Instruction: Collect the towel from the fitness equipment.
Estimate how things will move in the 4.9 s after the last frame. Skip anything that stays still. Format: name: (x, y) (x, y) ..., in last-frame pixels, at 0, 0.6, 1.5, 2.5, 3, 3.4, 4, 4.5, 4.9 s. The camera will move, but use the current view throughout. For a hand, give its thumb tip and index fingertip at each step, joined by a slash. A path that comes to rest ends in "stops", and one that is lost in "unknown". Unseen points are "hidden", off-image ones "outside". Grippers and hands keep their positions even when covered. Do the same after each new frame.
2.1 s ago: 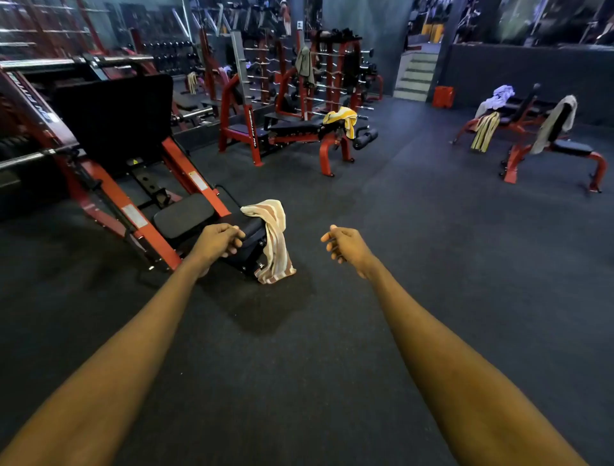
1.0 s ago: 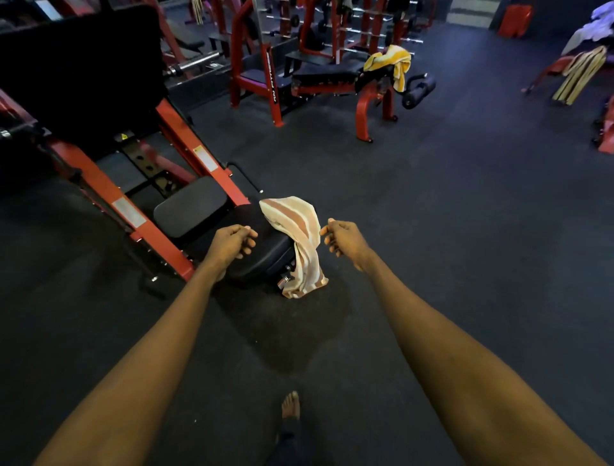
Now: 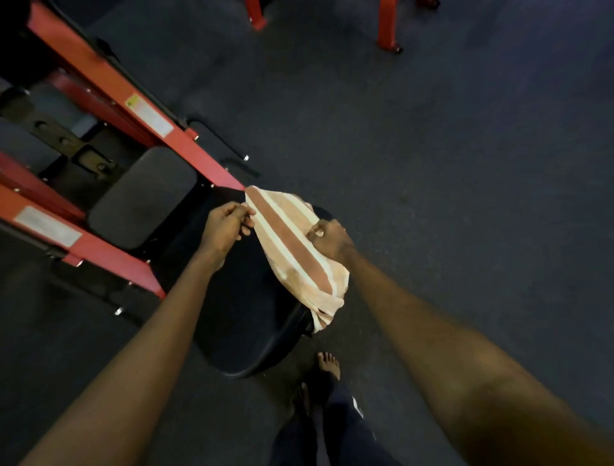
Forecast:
brown and white striped towel: (299, 255) (297, 249) (447, 165) (572, 38) outside outside outside outside outside
left hand: (245, 207)/(255, 214) (254, 198)/(263, 205) outside outside outside outside outside outside outside
right hand: (306, 233)/(312, 235) (308, 266)/(307, 249) outside outside outside outside outside outside outside

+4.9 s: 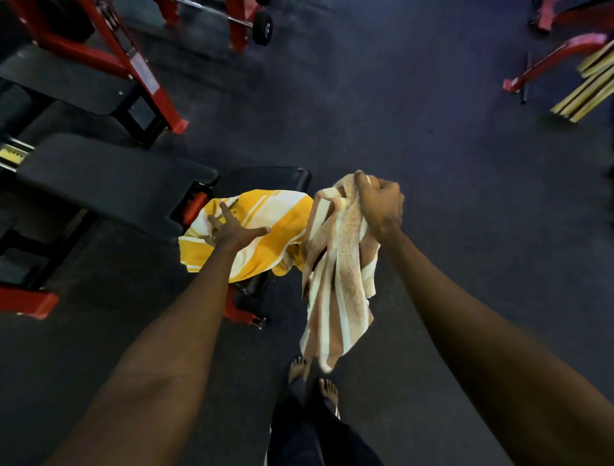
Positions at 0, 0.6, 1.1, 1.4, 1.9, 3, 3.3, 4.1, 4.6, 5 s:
brown and white striped towel: (339, 267) (368, 257) (568, 246) outside outside outside outside outside outside outside
yellow and white striped towel: (254, 231) (273, 219) (465, 176) (548, 152) outside outside outside outside outside outside
left hand: (270, 230)/(219, 204) (293, 175)/(284, 185) (566, 80)/(558, 90) outside outside outside outside outside outside outside
right hand: (359, 170)/(357, 194) (405, 156)/(396, 182) outside outside outside outside outside outside outside outside

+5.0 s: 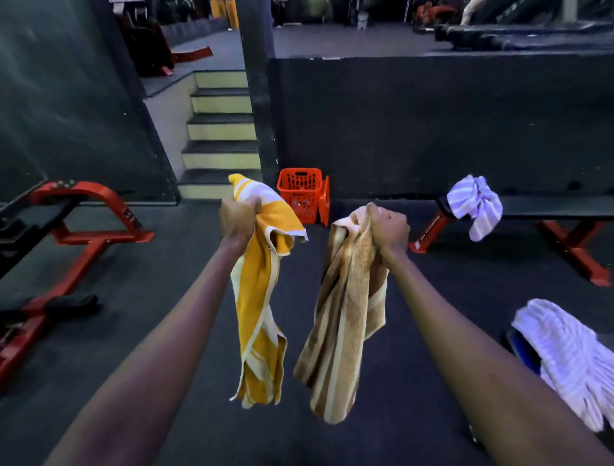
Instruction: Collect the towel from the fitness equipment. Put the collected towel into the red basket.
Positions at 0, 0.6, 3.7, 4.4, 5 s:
brown and white striped towel: (343, 309) (319, 176) hidden hidden hidden
yellow and white striped towel: (259, 288) (267, 154) (295, 175) (287, 135) hidden
left hand: (257, 204)/(248, 210) (261, 124)/(256, 126) (295, 175)/(293, 178) (273, 127)/(275, 128) (194, 98)/(198, 98)
right hand: (373, 205)/(373, 230) (332, 119)/(333, 130) (304, 166)/(302, 169) (279, 126)/(276, 124) (197, 92)/(197, 93)

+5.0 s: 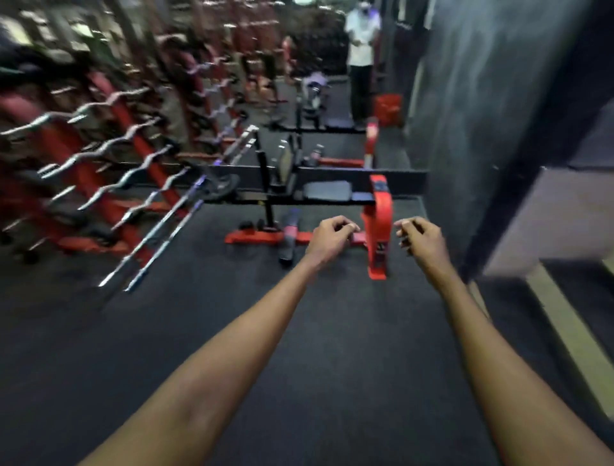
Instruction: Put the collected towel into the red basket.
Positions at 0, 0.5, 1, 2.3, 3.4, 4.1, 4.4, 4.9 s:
left hand: (352, 232)/(358, 238) (151, 204)/(161, 207) (38, 187)/(50, 187) outside outside outside outside outside
right hand: (406, 228)/(396, 230) (217, 189)/(211, 194) (122, 156)/(117, 162) outside outside outside outside outside

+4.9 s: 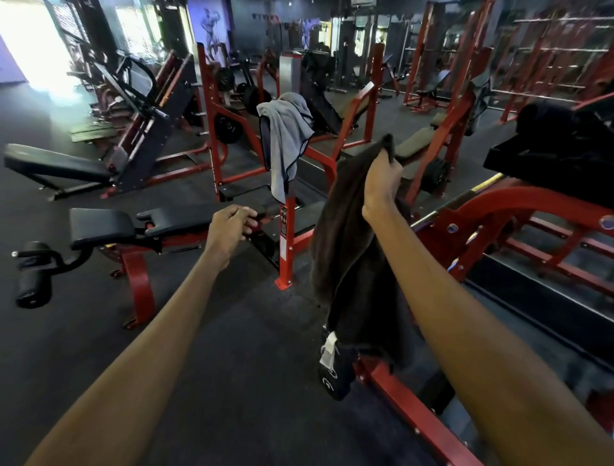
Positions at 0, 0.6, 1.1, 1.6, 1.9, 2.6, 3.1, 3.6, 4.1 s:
black towel: (357, 259) (281, 257) (260, 220) (276, 191) (296, 184) (313, 176) (331, 193) (344, 231) (303, 311)
gray towel with dark trim: (285, 136) (285, 136) (285, 136) (285, 136) (287, 130) (296, 140) (314, 167) (337, 199) (325, 261)
left hand: (244, 211)/(255, 216) (199, 180)/(206, 184) (211, 155)/(216, 157) (246, 127)/(248, 130) (273, 120)/(269, 110) (290, 117)/(294, 108) (319, 136)/(316, 140) (337, 163)/(338, 167) (324, 218)/(333, 229)
right hand: (374, 148)/(360, 152) (262, 152)/(257, 161) (258, 148)/(252, 154) (285, 135)/(280, 139) (297, 125)/(294, 129) (323, 125)/(316, 126) (341, 130)/(335, 134) (363, 164)/(360, 169) (322, 248)/(314, 246)

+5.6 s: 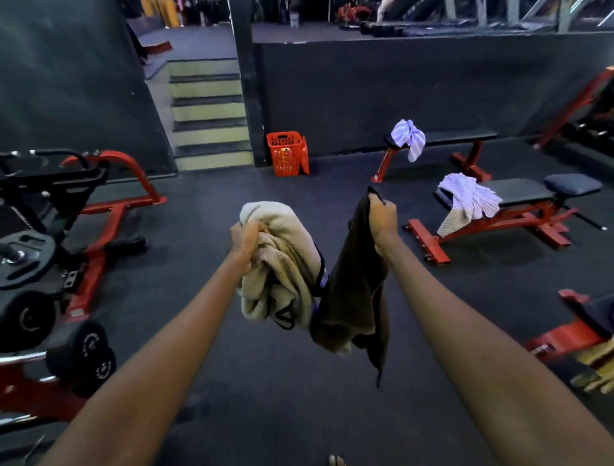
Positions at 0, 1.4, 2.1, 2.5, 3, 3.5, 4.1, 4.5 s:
black towel: (357, 288) (334, 132) (313, 107) (306, 104) (288, 99) (283, 113) (282, 126) (282, 126)
gray towel with dark trim: (280, 264) (295, 121) (287, 99) (282, 93) (269, 85) (268, 90) (281, 102) (283, 128)
left hand: (264, 226)/(269, 226) (289, 103)/(288, 103) (281, 88)/(281, 87) (277, 83)/(276, 85) (265, 77)/(266, 78) (263, 89)/(264, 89) (279, 104)/(278, 104) (283, 128)/(279, 131)
right hand: (368, 192)/(360, 202) (337, 87)/(334, 96) (314, 75)/(313, 82) (306, 76)/(306, 81) (287, 73)/(287, 77) (283, 94)/(282, 98) (288, 107)/(287, 107) (289, 127)/(287, 128)

